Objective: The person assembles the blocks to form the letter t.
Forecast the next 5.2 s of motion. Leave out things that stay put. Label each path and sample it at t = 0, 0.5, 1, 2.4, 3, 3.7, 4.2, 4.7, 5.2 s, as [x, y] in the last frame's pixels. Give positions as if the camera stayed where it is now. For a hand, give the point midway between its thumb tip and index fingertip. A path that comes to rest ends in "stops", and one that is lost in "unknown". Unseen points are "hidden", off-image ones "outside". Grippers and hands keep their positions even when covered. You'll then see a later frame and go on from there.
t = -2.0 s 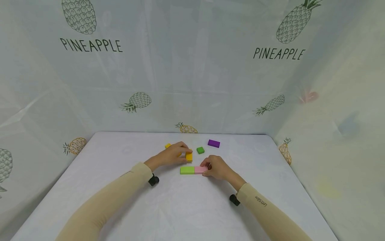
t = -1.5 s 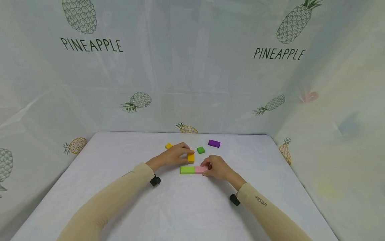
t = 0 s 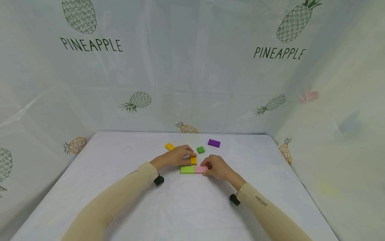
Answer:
left hand: [195, 162] [195, 160] [195, 160] [195, 162] [196, 163] [196, 163] [196, 162] [191, 156] [186, 153]

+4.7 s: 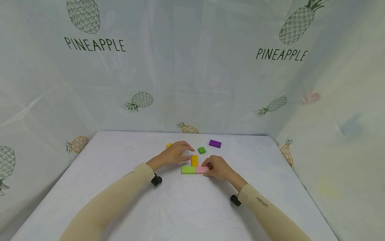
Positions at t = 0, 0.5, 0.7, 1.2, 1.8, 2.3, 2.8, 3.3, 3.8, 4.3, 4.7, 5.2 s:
long yellow block: [169, 145] [169, 145] [169, 145] [169, 145] [169, 145] [177, 150] [176, 151] [176, 151] [176, 153] [178, 154] [180, 157] [181, 159]
left hand: [192, 157] [187, 153] [185, 151] [179, 147] [179, 151] [179, 152] [178, 153] [178, 154] [177, 156] [179, 157] [181, 159] [183, 162]

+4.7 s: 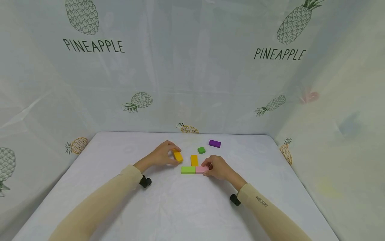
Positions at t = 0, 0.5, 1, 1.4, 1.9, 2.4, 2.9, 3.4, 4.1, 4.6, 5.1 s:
long yellow block: [178, 156] [180, 158] [181, 160] [182, 163] [183, 167] [185, 169] [188, 172] [189, 174] [190, 176] stops
left hand: [180, 159] [182, 162] [183, 164] [183, 166] [185, 170] [187, 174] [189, 176] [191, 179] [193, 181] stops

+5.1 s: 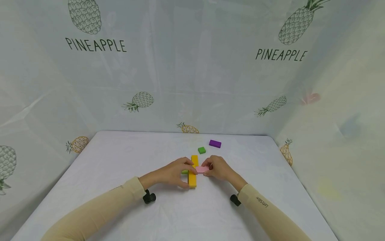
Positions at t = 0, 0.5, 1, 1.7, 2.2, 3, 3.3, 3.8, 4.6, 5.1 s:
long yellow block: [192, 178] [193, 179] [193, 180] [194, 182] [195, 185] [196, 188] stops
left hand: [194, 184] [194, 185] [194, 185] [196, 189] [197, 192] [197, 196] stops

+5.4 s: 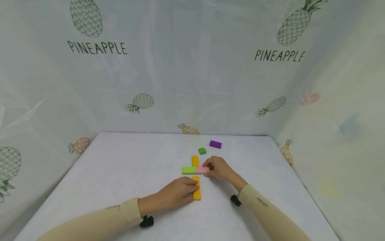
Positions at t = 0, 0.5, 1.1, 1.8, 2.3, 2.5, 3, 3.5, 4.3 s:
right hand: [204, 173] [204, 173] [204, 173] [204, 173] [204, 173] [204, 173] [204, 174] [205, 168] [206, 155]

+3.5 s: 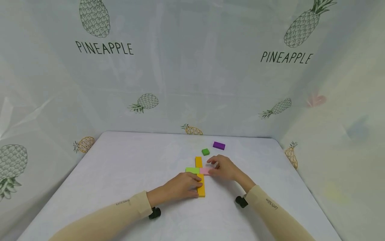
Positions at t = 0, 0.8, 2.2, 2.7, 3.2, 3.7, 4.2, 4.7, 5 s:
right hand: [209, 169] [210, 156] [208, 155] [208, 156] [208, 156] [206, 156] [206, 155] [209, 155] [213, 156]

